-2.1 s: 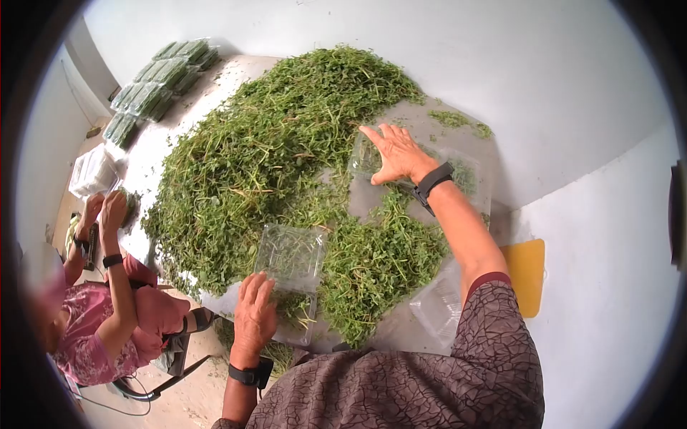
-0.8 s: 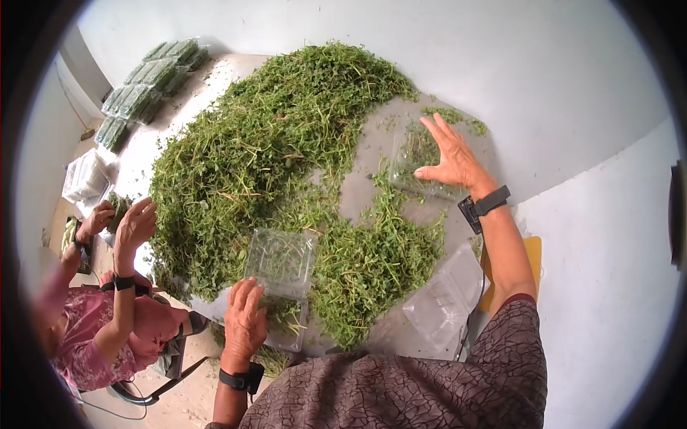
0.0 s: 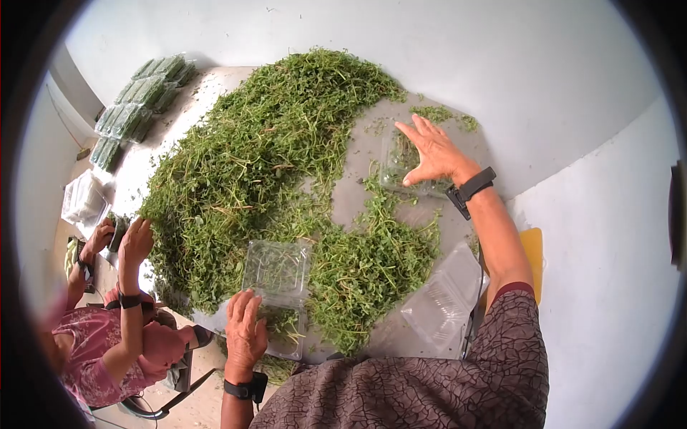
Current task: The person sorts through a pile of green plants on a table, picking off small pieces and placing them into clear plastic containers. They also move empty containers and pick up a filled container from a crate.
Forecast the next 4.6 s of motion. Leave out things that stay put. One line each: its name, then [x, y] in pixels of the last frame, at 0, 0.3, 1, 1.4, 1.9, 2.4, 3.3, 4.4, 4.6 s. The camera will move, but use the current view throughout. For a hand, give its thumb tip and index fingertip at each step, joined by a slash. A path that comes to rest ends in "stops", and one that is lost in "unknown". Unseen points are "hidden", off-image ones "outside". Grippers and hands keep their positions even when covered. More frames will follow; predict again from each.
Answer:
right hand: [407, 187]/[397, 123] [410, 189]/[395, 125] [449, 192]/[436, 133] [453, 201]/[441, 146] [448, 203]/[437, 148] [444, 203]/[445, 147] [394, 333]/[400, 313] [421, 352]/[444, 342] [432, 345]/[455, 334]

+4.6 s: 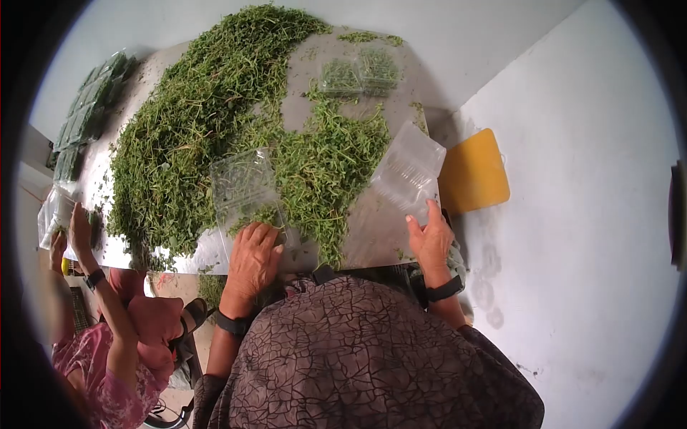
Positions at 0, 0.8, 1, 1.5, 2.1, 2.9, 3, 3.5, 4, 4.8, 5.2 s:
empty clear clamshell container: [408, 168] [393, 150] [395, 148] [397, 148] [392, 145] stops
green plant sprig: hidden hidden hidden hidden hidden [315, 197] [316, 185] [274, 219] hidden hidden hidden
left hand: [279, 250]/[275, 230] [282, 248]/[276, 230] [282, 250]/[276, 232] [279, 250]/[273, 225] [264, 250]/[258, 234] [256, 262]/[253, 241] [255, 263]/[252, 242] [239, 268]/[233, 252] [278, 246]/[276, 219] [244, 249]/[238, 230] [228, 256]/[225, 240]
right hand: [411, 219]/[428, 201] [410, 198]/[411, 188] [417, 194]/[417, 178] [434, 190]/[436, 175] [341, 226]/[338, 213] [338, 203]/[334, 196] [335, 197]/[331, 190] [308, 218]/[308, 200] [333, 243]/[333, 225] [337, 222]/[342, 208] [343, 212]/[349, 211]

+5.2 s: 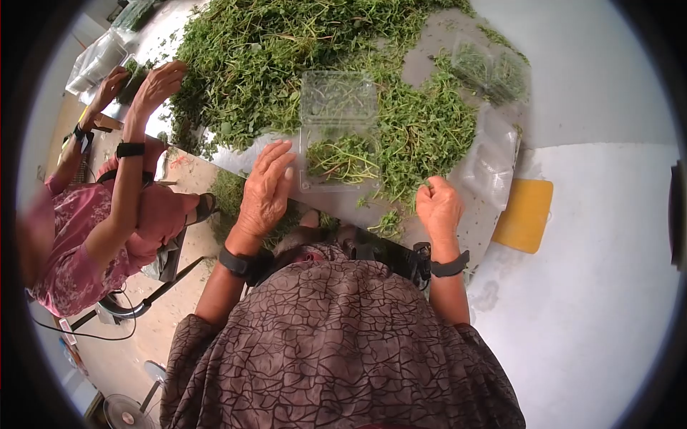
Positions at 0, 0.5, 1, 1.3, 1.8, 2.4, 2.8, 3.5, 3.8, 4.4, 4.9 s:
small bunch of green sprigs: hidden [411, 185] [422, 174] [373, 158] [342, 154] hidden hidden hidden hidden hidden hidden
green plant sprig: hidden hidden hidden hidden hidden hidden hidden [455, 154] [419, 150] [338, 155] hidden
left hand: [288, 173]/[294, 154] [292, 159]/[298, 146] [288, 158]/[295, 143] [288, 161]/[295, 145] [279, 162]/[289, 144] [335, 186]/[340, 167] [334, 180]/[337, 160] [333, 185]/[342, 162] [314, 179]/[320, 159] [295, 182]/[302, 157] [325, 189]/[332, 159]
right hand: [422, 188]/[427, 190] [400, 184]/[418, 171] [449, 170]/[449, 164] [408, 160]/[409, 150] [396, 209]/[411, 201] [407, 218]/[414, 218] [425, 165]/[446, 150] [470, 165]/[474, 159] [455, 164]/[462, 154] [387, 182]/[387, 160] [357, 191]/[358, 169]

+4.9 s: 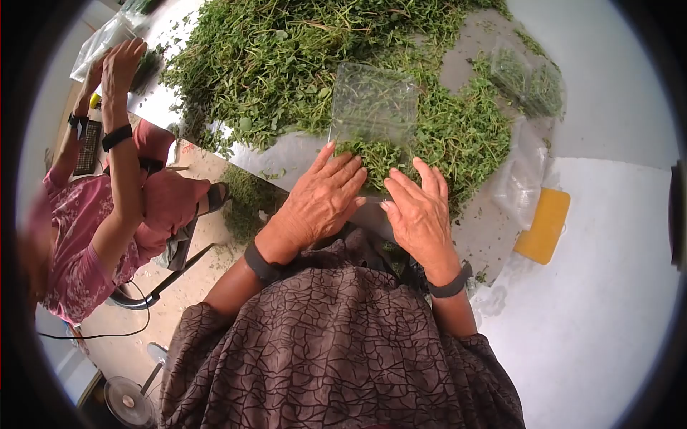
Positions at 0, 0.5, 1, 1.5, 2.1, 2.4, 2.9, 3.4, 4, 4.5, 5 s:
left hand: [355, 200]/[365, 169] [357, 217]/[368, 187] [354, 207]/[361, 180] [354, 212]/[358, 189] [349, 217]/[350, 189] [360, 206]/[363, 179] [348, 204]/[353, 183] [335, 200]/[340, 183] [322, 194]/[328, 179] [333, 200]/[345, 174] [344, 202]/[349, 183]
right hand: [389, 204]/[392, 181] [404, 208]/[407, 185] [408, 206]/[411, 184] [382, 212]/[387, 193] [371, 212]/[375, 190] [447, 178]/[458, 154] [489, 155]/[490, 144] [462, 155]/[471, 139] [483, 169]/[480, 153] [466, 155]/[482, 139] [515, 155]/[515, 146]

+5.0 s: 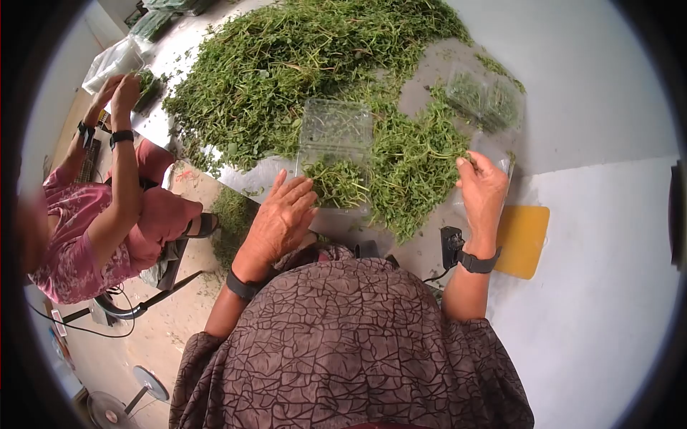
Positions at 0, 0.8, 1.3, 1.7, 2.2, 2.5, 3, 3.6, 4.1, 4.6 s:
long-stemmed green sprig: [442, 157] [363, 190] [355, 202] [385, 168] hidden hidden hidden hidden hidden hidden
leafy green sprig: hidden hidden hidden hidden hidden hidden hidden hidden [453, 152] [358, 171]
left hand: [309, 211]/[314, 195] [333, 193]/[343, 162] [301, 222]/[310, 237] [232, 209]/[251, 208] [298, 184]/[309, 167] [337, 218]/[341, 194] [327, 208]/[330, 202] [307, 203]/[320, 193] [304, 205]/[312, 196] [298, 208]/[305, 199]
right hand: [460, 159]/[460, 152] [383, 193]/[385, 179] [394, 188]/[393, 178] [394, 171]/[392, 154] [425, 165]/[425, 152] [439, 174]/[442, 165] [429, 180]/[432, 180] [398, 158]/[408, 138] [449, 148]/[448, 135] [379, 168]/[374, 150]

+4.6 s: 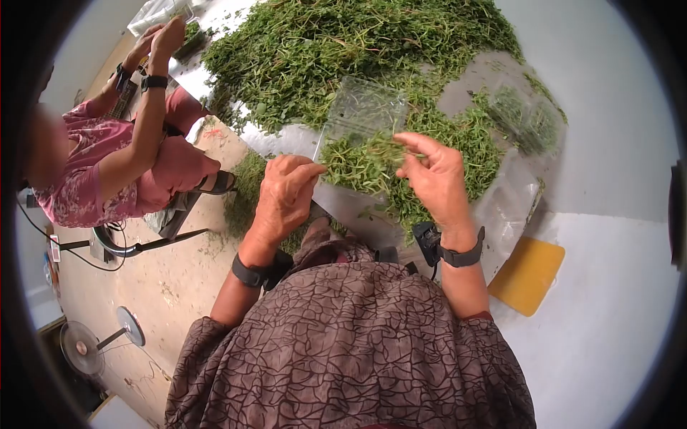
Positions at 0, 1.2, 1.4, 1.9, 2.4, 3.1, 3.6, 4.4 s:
green plant sprig: hidden hidden [449, 174] [470, 158] [369, 157] hidden hidden hidden
left hand: [311, 179]/[321, 170] [377, 189]/[381, 165] [370, 194]/[374, 172] [342, 177]/[348, 158] [299, 169]/[304, 152] [349, 179]/[356, 159] [332, 172]/[341, 148] [346, 180]/[363, 154]
right hand: [404, 154]/[403, 135] [439, 186]/[450, 169] [456, 178]/[459, 170] [484, 170]/[483, 160] [408, 157]/[410, 139] [411, 181]/[415, 164] [389, 187]/[390, 165] [396, 163]/[397, 146]

